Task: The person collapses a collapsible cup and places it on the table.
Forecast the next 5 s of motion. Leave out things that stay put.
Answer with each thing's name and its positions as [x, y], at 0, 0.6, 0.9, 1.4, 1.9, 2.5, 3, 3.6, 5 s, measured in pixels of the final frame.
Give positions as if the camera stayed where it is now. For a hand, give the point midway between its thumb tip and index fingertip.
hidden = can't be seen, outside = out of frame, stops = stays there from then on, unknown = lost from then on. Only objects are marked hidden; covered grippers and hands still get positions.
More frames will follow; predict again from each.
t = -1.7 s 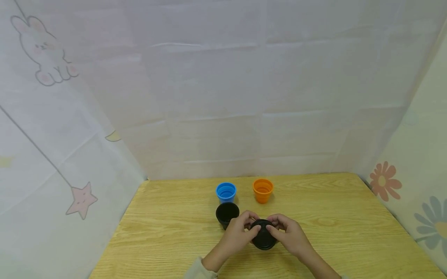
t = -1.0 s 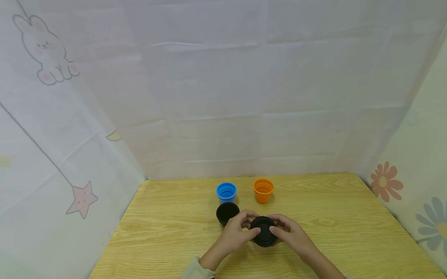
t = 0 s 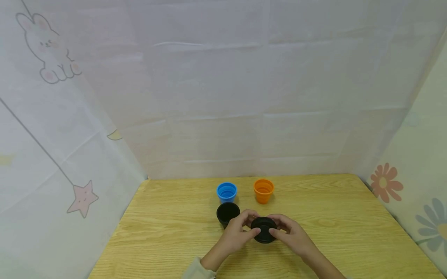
black collapsible cup: [264, 230] [265, 227] [266, 227] [270, 229] [273, 226] [273, 225] [273, 224] [274, 223] [277, 223]
left hand: [255, 223] [257, 226] [258, 227] [260, 232] [256, 221] [259, 221] [258, 219] [260, 218] [261, 215]
right hand: [262, 224] [269, 218] [267, 221] [268, 221] [273, 217] [273, 216] [273, 215] [275, 213] [284, 204]

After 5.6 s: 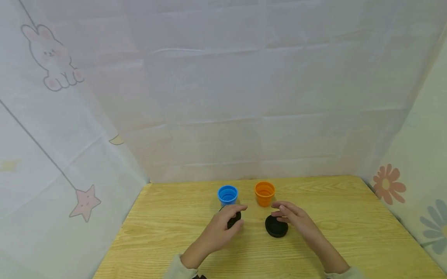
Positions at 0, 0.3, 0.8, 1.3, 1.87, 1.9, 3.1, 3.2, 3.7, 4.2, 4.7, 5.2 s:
black collapsible cup: [234, 219] [234, 219] [234, 219] [234, 219] [230, 220] [230, 220] [241, 226] [242, 227] [247, 235] [252, 241] stops
left hand: [241, 214] [228, 218] [219, 222] [219, 224] [219, 224] [220, 224] [230, 216] [231, 216] [235, 224] [241, 227] stops
right hand: [271, 205] [261, 206] [245, 211] [234, 215] [229, 225] [229, 225] [241, 215] [242, 215] [245, 221] [251, 227] stops

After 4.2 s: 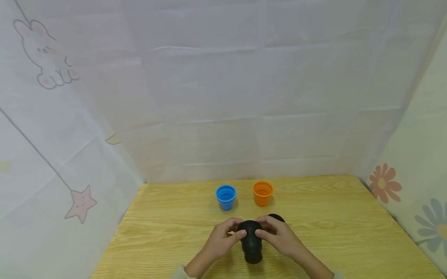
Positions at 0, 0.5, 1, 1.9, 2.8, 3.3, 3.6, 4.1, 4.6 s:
left hand: [240, 227] [241, 229] [241, 230] [242, 232] [242, 232] [242, 230] [242, 234] [245, 239] [244, 238]
right hand: [249, 227] [250, 229] [250, 230] [250, 231] [253, 228] [255, 229] [256, 234] [255, 237] [254, 239]

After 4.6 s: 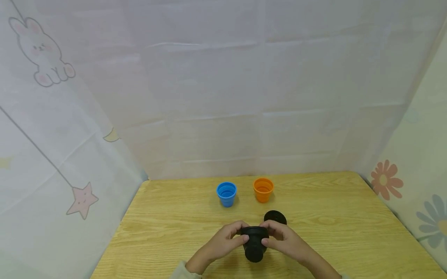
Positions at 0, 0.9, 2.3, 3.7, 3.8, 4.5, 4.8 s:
black collapsible cup: [255, 243] [253, 240] [253, 244] [253, 237] stops
right hand: [254, 235] [252, 232] [248, 236] [248, 229] stops

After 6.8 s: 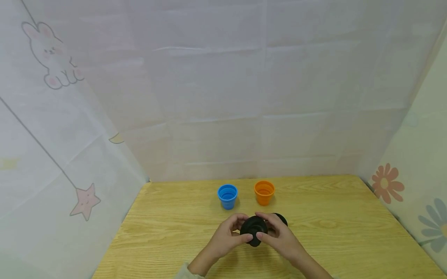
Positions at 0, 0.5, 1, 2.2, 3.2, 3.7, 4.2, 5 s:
black collapsible cup: [254, 230] [252, 224] [252, 228] [252, 229] [256, 239] [255, 239] [255, 239] [255, 235]
left hand: [245, 226] [241, 221] [245, 224] [241, 218] [246, 227] [245, 228] [245, 228] [243, 222]

